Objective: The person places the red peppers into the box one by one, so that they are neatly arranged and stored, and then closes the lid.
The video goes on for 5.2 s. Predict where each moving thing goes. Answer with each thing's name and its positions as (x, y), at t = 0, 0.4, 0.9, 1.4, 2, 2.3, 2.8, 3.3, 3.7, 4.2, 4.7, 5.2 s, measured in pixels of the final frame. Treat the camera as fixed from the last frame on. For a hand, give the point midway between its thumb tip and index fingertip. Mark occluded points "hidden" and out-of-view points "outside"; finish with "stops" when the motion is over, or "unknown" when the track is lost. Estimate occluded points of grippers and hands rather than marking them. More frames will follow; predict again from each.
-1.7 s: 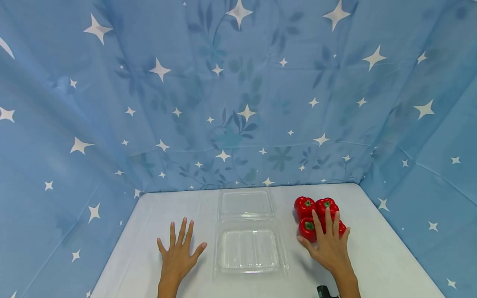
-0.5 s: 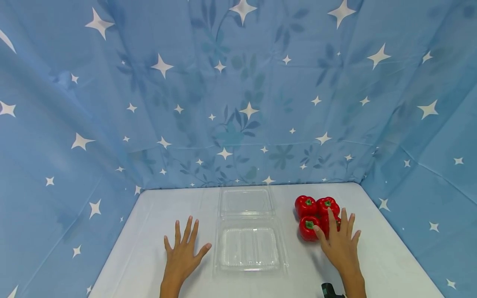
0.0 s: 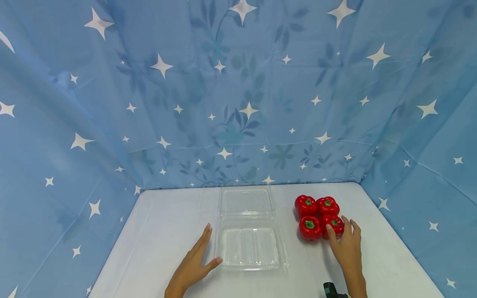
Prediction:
red bell pepper: (333, 226) (332, 226) (335, 226) (336, 228) (342, 228) (348, 225) (348, 219) (326, 216) (302, 215) (276, 221) (261, 226) (252, 233)
left hand: (219, 243) (225, 250) stops
right hand: (342, 224) (341, 226) (342, 228) (344, 229) (351, 228) (355, 225) (352, 218) (330, 217) (309, 218) (281, 222) (263, 227) (254, 233)

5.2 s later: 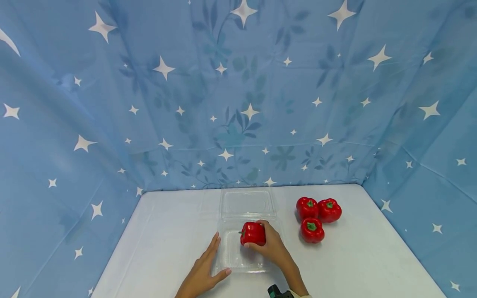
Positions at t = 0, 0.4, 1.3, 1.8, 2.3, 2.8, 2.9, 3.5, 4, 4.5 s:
red bell pepper: (253, 234) (247, 239) (245, 240) (243, 238) (240, 236) (238, 233) stops
right hand: (255, 235) (247, 238) (249, 240) (247, 239) (244, 236) (243, 234) (243, 233) (243, 233) (245, 233) (250, 232)

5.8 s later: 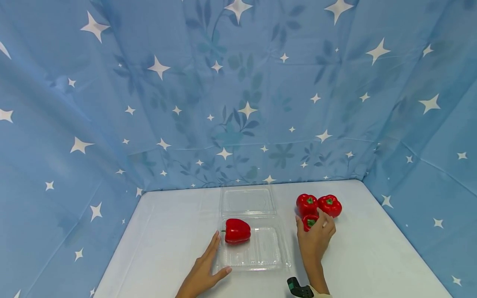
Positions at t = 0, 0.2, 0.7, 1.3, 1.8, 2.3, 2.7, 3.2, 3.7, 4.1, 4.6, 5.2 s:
red bell pepper: (312, 225) (311, 224) (311, 225) (311, 225) (312, 226) (313, 228) (310, 224) (303, 221) (292, 218) (283, 218) (275, 221) (268, 225)
right hand: (312, 216) (315, 220) (316, 225) (316, 226) (316, 227) (316, 227) (313, 223) (306, 221) (296, 219) (288, 218) (278, 222) (271, 227)

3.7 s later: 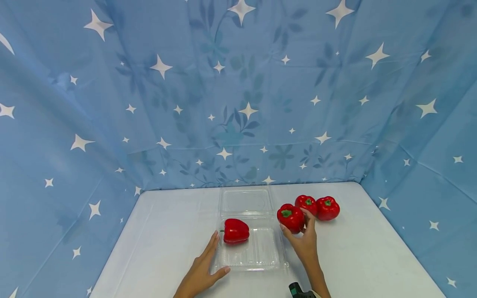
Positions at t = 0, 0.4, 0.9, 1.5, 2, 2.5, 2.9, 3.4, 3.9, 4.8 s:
red bell pepper: (291, 219) (283, 218) (274, 221) (267, 226) (266, 228) stops
right hand: (295, 220) (287, 219) (277, 222) (270, 227) (268, 229) stops

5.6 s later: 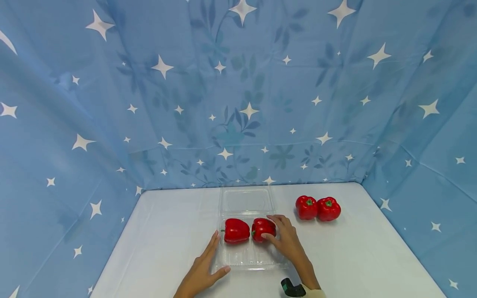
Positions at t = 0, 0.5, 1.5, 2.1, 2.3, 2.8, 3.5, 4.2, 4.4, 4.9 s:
red bell pepper: (329, 209) (329, 209) (328, 209) (328, 209) (329, 210) (333, 213) (339, 218) (340, 222) (340, 222) (332, 220)
right hand: (269, 227) (287, 218) (335, 212) (333, 213) (334, 212) (341, 215) (345, 219) (347, 220) (346, 221) (340, 219)

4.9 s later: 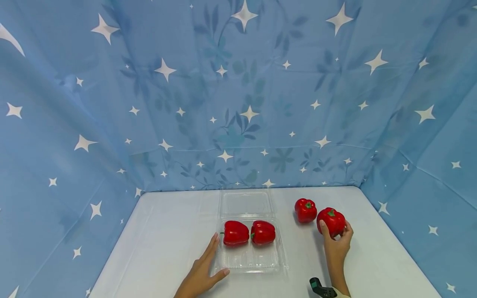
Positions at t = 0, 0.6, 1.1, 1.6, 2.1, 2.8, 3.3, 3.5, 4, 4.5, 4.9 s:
red bell pepper: (331, 222) (320, 221) (307, 220) (290, 223) (277, 230) (259, 241) (248, 250) (245, 251) (240, 253) stops
right hand: (339, 221) (327, 218) (314, 218) (294, 222) (280, 229) (260, 241) (249, 249) (246, 251) (242, 253) stops

